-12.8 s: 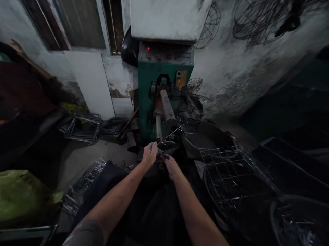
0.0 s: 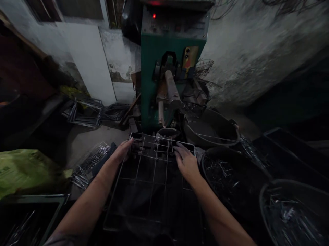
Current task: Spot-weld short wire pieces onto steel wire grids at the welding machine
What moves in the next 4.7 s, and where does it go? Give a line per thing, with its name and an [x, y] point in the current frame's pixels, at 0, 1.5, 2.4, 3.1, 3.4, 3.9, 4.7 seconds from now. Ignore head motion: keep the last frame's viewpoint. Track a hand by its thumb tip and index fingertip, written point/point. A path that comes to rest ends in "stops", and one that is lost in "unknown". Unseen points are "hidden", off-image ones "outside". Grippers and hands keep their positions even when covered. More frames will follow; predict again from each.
steel wire grid: [153, 181] [151, 182] [153, 172] [153, 169] [153, 169] [154, 173] [165, 167]
rectangular wire frame: [153, 181] [151, 182] [153, 172] [153, 169] [153, 169] [154, 173] [165, 167]
small U-shaped wire piece: [163, 146] [160, 145] [158, 135] [157, 135] [156, 134] [159, 136] [171, 135]
left hand: [134, 138]/[139, 141] [130, 139]/[135, 143] [128, 132]/[135, 134] [128, 132]/[135, 133] [128, 133]/[135, 133] [130, 134]/[137, 135] [146, 127]/[151, 130]
right hand: [177, 154]/[172, 149] [168, 150]/[167, 152] [166, 139]/[165, 141] [165, 136]/[164, 138] [165, 135]/[164, 137] [167, 138]/[166, 140] [181, 138]/[179, 140]

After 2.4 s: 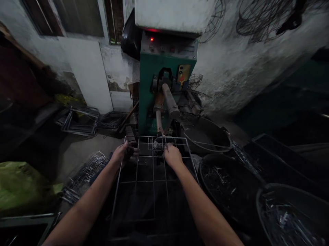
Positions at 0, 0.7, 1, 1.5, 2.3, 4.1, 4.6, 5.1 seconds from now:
steel wire grid: [154, 182] [154, 179] [154, 179] [155, 183] [165, 176] [168, 190] [166, 190] [165, 190]
rectangular wire frame: [154, 182] [154, 179] [154, 179] [155, 183] [165, 176] [168, 190] [166, 190] [165, 190]
small U-shaped wire piece: [157, 144] [156, 144] [155, 143] [158, 145] [170, 143] [172, 153] [169, 153] [168, 152]
left hand: [128, 142]/[135, 143] [128, 142]/[135, 142] [128, 142]/[135, 142] [130, 143]/[137, 144] [146, 136]/[150, 139] [146, 146]/[149, 150] [143, 145]/[146, 149] [142, 146]/[146, 149]
right hand: [166, 147]/[165, 149] [164, 145]/[164, 147] [164, 144]/[164, 146] [167, 147]/[166, 149] [179, 147]/[178, 148] unknown

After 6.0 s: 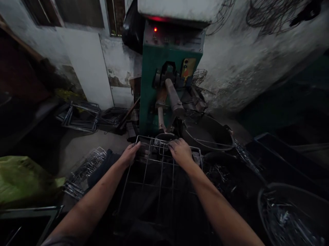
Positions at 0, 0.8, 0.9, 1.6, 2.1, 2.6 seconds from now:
steel wire grid: [159, 183] [161, 183] [161, 183] [167, 174] [170, 171] [170, 172]
rectangular wire frame: [159, 183] [161, 183] [161, 183] [167, 174] [170, 171] [170, 172]
small U-shaped wire piece: [163, 148] [163, 147] [163, 147] [166, 139] stops
short metal clip piece: [166, 144] [165, 144] [165, 144] [168, 135] stops
left hand: [142, 142]/[146, 145] [143, 142]/[148, 146] [143, 142]/[148, 146] [146, 134]/[150, 138] [149, 132]/[153, 136] [148, 133]/[153, 136]
right hand: [170, 146]/[169, 146] [172, 148]/[170, 146] [172, 148]/[169, 146] [174, 139]/[172, 138] stops

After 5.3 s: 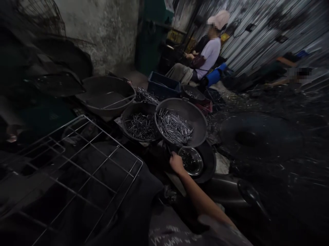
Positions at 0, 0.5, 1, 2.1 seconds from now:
steel wire grid: hidden hidden [77, 188] [55, 207]
rectangular wire frame: hidden hidden [77, 188] [55, 207]
small U-shaped wire piece: hidden hidden [43, 155] [7, 177]
short metal clip piece: hidden hidden [38, 148] outside
dark metal pliers: [168, 150] hidden hidden [46, 162]

